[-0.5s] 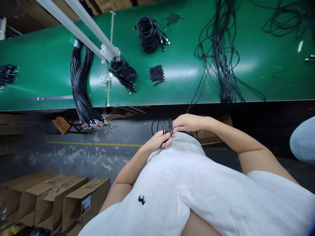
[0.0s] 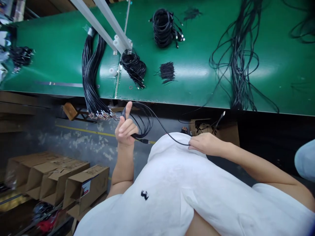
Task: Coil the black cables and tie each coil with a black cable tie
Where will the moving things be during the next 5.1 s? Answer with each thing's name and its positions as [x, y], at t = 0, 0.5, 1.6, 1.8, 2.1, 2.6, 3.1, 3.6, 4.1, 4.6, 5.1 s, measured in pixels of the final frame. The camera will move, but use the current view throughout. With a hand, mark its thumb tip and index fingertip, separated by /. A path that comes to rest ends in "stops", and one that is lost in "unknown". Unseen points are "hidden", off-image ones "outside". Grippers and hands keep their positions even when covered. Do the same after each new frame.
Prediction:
black cable: [139, 121] [141, 121] [158, 122] [165, 127] [160, 132] [148, 115] [153, 132] [158, 123] [149, 108] [154, 101] [154, 96]
black cable tie: hidden hidden hidden hidden hidden hidden hidden hidden hidden [180, 89] [168, 111]
left hand: [121, 115]/[124, 105] [150, 122]/[154, 120] [169, 126]/[170, 130] [172, 134]/[171, 138] [165, 137]/[167, 139] [144, 124]/[148, 126] [141, 129]/[147, 137] [154, 121]/[155, 126] [146, 106]/[149, 114] [149, 97]/[155, 104] [149, 93]/[157, 100]
right hand: [190, 139]/[193, 140] [180, 138]/[179, 139] [177, 132]/[177, 133] [176, 134]/[174, 135] [175, 134]/[171, 126] [154, 118]/[157, 122] [157, 122]/[153, 120] [160, 116]/[161, 116] [181, 87]/[180, 87] [182, 89]/[181, 90] [172, 109]/[170, 109]

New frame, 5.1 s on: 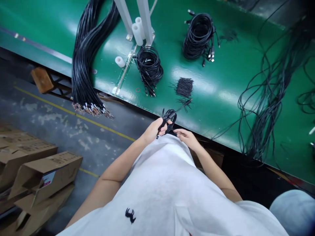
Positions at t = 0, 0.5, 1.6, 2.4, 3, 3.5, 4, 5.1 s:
black cable: [169, 121] [170, 123] [161, 124] [166, 125] [173, 106] [185, 101] [185, 111] [175, 101]
black cable tie: [174, 132] [171, 124] hidden hidden hidden hidden hidden hidden
left hand: [165, 118]/[169, 125] [169, 126]/[169, 129] [168, 121]/[167, 122] [171, 118]/[174, 115] [175, 108]/[174, 92] [179, 119]/[180, 114] [186, 119]/[184, 116] [169, 93]/[171, 96]
right hand: [179, 133]/[176, 130] [168, 124]/[166, 123] [167, 122]/[166, 120] [174, 115]/[174, 116] [175, 104]/[173, 104] [183, 100]/[182, 102] [186, 100]/[185, 103] [189, 110]/[187, 113]

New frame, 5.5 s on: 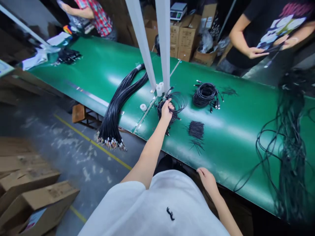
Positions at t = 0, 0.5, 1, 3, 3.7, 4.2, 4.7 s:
black cable: [174, 103] [165, 109] [163, 105] hidden hidden hidden hidden
black cable: hidden hidden hidden [164, 189] [180, 222] [185, 220] [164, 205]
left hand: [167, 101]/[171, 102] [161, 110]/[158, 106] [156, 123]/[156, 118] [158, 199]/[159, 202] [173, 211]/[176, 200] [181, 213]/[183, 224] [149, 189]/[156, 179]
right hand: [198, 169]/[196, 172] [187, 178]/[184, 177] [205, 182]/[207, 181] [226, 187]/[222, 182] [196, 229]/[197, 224] [204, 201]/[198, 197] outside

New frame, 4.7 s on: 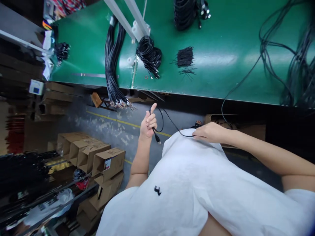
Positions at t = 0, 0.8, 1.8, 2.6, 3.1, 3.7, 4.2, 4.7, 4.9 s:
black cable: [160, 119] [152, 116] [153, 122] [175, 119] [171, 113] [163, 119] [183, 124] [149, 110] [160, 112]
left hand: [145, 111]/[149, 104] [149, 111]/[154, 109] [147, 113]/[149, 105] [166, 111]/[170, 119] [154, 107]/[158, 116] [165, 111]/[170, 113] [178, 117]/[182, 124] [131, 103]/[138, 96] [159, 105]/[164, 106]
right hand: [196, 136]/[196, 137] [206, 109]/[204, 111] [211, 113]/[209, 114] [179, 109]/[181, 113] [181, 105]/[182, 108] [193, 134]/[197, 134] [190, 110]/[189, 112] unknown

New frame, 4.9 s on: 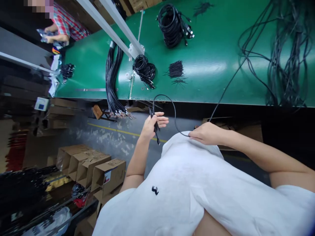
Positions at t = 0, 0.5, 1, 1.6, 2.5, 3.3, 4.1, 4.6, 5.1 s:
black cable: [155, 119] [146, 114] [169, 122] [172, 127] [179, 130] [179, 130] [160, 125] [180, 127] [180, 126]
left hand: [154, 113]/[159, 114] [130, 107]/[139, 103] [173, 123]/[176, 125] [162, 118]/[168, 123] [182, 129]/[185, 135] [181, 132]/[184, 136] [153, 116]/[159, 113] [182, 127]/[185, 131] [184, 131]/[186, 136]
right hand: [191, 140]/[195, 141] [215, 104]/[208, 104] [182, 125]/[179, 128] [200, 102]/[199, 105] [187, 124]/[192, 128] [184, 127]/[189, 131] [210, 119]/[206, 118] [187, 123]/[187, 126] [180, 120]/[175, 121]

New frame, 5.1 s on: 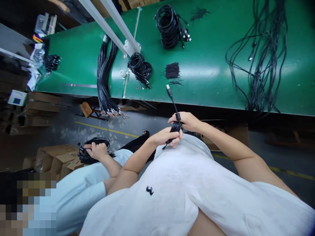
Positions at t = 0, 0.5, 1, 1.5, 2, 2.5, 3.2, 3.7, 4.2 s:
black cable: [176, 127] [165, 113] [173, 123] [167, 112] [168, 111] [167, 127] [175, 119] [173, 110] [189, 102]
black cable tie: hidden hidden hidden hidden hidden hidden hidden [187, 92] [190, 107]
left hand: [180, 133]/[181, 137] [161, 109]/[168, 119] [164, 120]/[170, 125] [162, 115]/[165, 120] [161, 114]/[165, 121] [166, 122]/[165, 129] [173, 122]/[172, 127] [171, 109]/[172, 117] [187, 100]/[189, 109]
right hand: [175, 121]/[170, 122] [167, 111]/[170, 117] [170, 112]/[167, 113] [168, 109]/[171, 115] [172, 107]/[174, 113] [174, 126]/[170, 121] [176, 106]/[175, 108] [189, 91]/[187, 91] [187, 107]/[189, 109]

